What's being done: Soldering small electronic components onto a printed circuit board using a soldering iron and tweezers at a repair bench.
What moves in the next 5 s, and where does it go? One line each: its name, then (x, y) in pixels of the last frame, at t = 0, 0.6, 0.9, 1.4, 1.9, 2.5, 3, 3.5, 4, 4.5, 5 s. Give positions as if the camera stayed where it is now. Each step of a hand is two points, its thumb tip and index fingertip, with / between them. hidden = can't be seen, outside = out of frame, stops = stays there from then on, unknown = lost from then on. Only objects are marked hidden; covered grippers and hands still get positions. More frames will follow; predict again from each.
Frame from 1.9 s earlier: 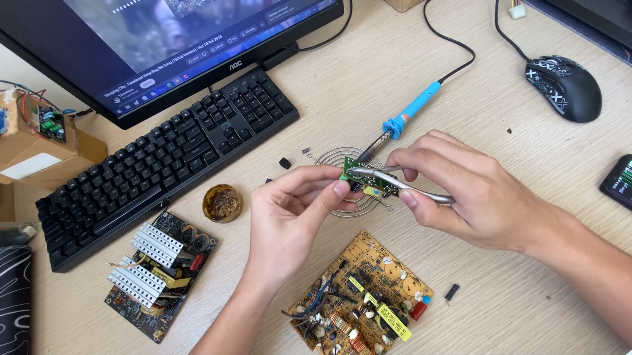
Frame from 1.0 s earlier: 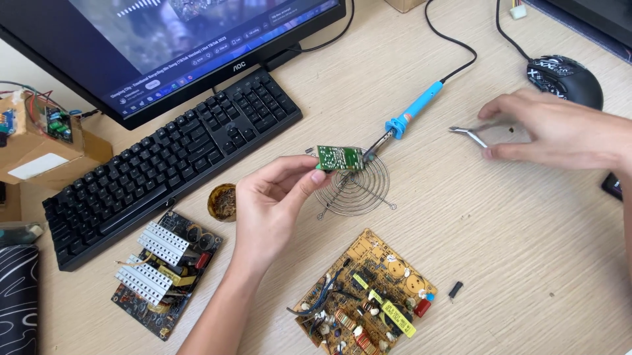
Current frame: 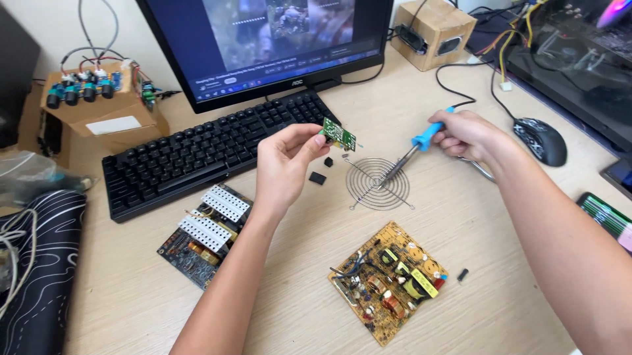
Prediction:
small green circuit board: (339, 135) (380, 183) (386, 195) (386, 199) (388, 197) (385, 204) (386, 197) (367, 185) (370, 176) stops
blue-handled soldering iron: (422, 142) (491, 93) (471, 106) (459, 114) (457, 115) (456, 117) (454, 118) (452, 114) stops
left hand: (325, 137)/(325, 126) (362, 176)/(367, 170) (370, 185)/(377, 180) (372, 188)/(377, 183) (371, 187)/(378, 181) (369, 192)/(377, 187) (367, 187)/(375, 181) (361, 188)/(358, 169) (365, 176)/(368, 161) (362, 176)/(368, 166) (363, 175)/(373, 166)
right hand: (429, 119)/(431, 132) (505, 95)/(492, 95) (477, 109)/(468, 115) (462, 117)/(454, 123) (460, 121)/(450, 123) (458, 123)/(448, 125) stops

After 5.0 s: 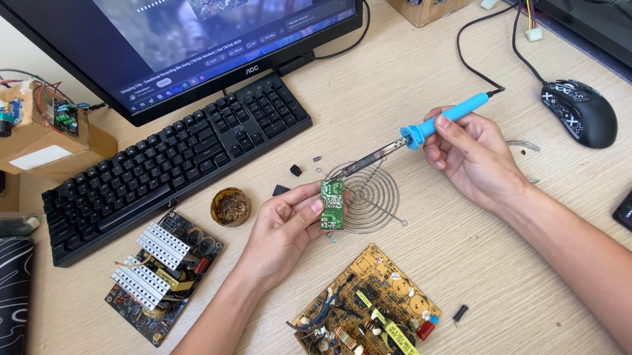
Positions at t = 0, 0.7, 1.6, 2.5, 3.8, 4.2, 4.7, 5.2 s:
right hand: (438, 121)/(428, 120) (438, 121)/(429, 120) (436, 123)/(429, 120) (433, 123)/(423, 120) (447, 116)/(438, 127) (447, 125)/(429, 130) (436, 129)/(427, 131) (432, 138)/(428, 134)

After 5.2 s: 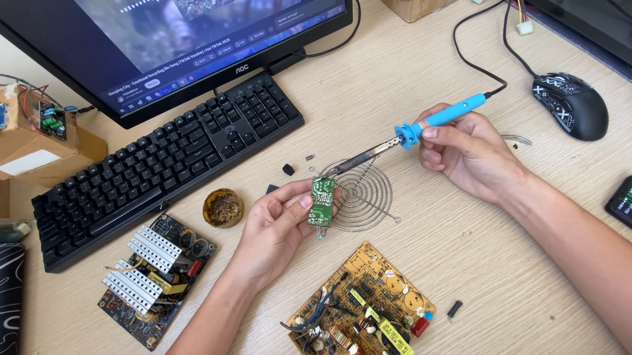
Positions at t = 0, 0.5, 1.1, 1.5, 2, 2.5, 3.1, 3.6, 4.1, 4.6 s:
small green circuit board: (321, 201) (323, 202) (324, 204) (324, 205) (328, 209) (329, 211) (326, 207) (323, 202) (326, 204) (327, 206)
left hand: (311, 200)/(326, 184) (313, 201)/(324, 185) (313, 203)/(327, 185) (315, 205)/(325, 186) stops
right hand: (424, 134)/(420, 130) (427, 132)/(419, 120) (427, 130)/(433, 133) (426, 130)/(433, 134) (427, 130)/(426, 127) (428, 130)/(425, 125) (429, 129)/(423, 122) (428, 132)/(419, 119) stops

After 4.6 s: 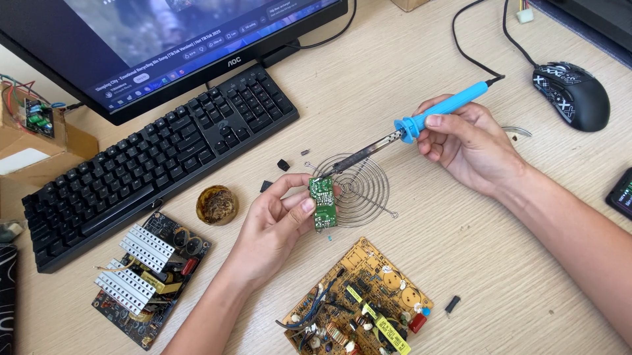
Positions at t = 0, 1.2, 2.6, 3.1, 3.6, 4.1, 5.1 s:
small green circuit board: (323, 202) (322, 200) (323, 204) (324, 205) (326, 210) stops
blue-handled soldering iron: (407, 129) (440, 102) (421, 137) stops
left hand: (315, 200)/(321, 179) (314, 203)/(318, 179) (315, 208)/(319, 180) (314, 208)/(319, 180) (317, 212)/(324, 184) stops
right hand: (426, 121)/(415, 112) (468, 88)/(462, 91) (440, 121)/(429, 126) stops

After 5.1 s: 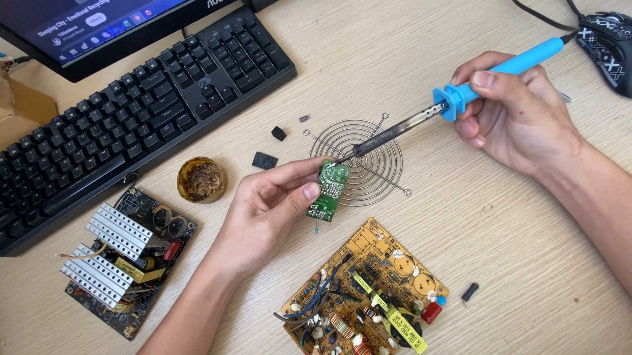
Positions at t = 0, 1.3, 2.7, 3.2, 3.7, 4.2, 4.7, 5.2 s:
small green circuit board: (328, 190) (325, 192) (324, 196) (326, 206) (330, 212) (331, 216) (332, 220) (331, 204)
blue-handled soldering iron: (449, 102) (447, 104) (449, 108) (452, 112) (454, 114) (455, 116) (456, 117) (456, 109)
left hand: (319, 190)/(330, 161) (313, 190)/(327, 165) (310, 193)/(326, 169) (314, 200)/(334, 177) (321, 205)/(339, 186) (324, 209)/(345, 192) (325, 212)/(348, 196) (323, 203)/(338, 174)
right hand: (474, 80)/(459, 85) (470, 88)/(457, 85) (473, 91)/(465, 92) (476, 94)/(466, 97) (480, 97)/(468, 97) (481, 98)/(468, 99) (482, 99)/(470, 100) (479, 90)/(469, 93)

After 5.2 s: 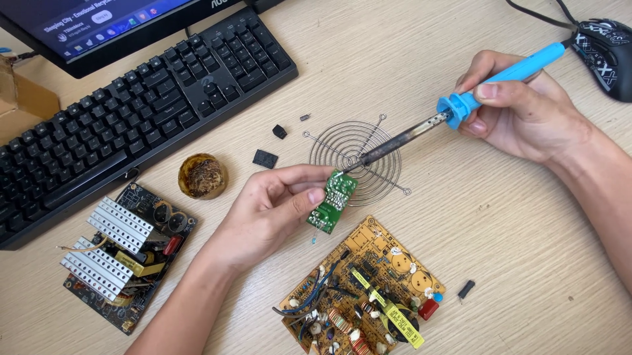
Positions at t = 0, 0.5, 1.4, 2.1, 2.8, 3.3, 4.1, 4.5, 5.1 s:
small green circuit board: (332, 201) (323, 175) (337, 194) (338, 198) (339, 199) (339, 199) (339, 196) stops
left hand: (324, 200)/(338, 172) (313, 186)/(320, 146) (329, 201)/(335, 167) (331, 206)/(336, 172) (333, 206)/(340, 171) (331, 205)/(339, 173) (329, 200)/(341, 167) stops

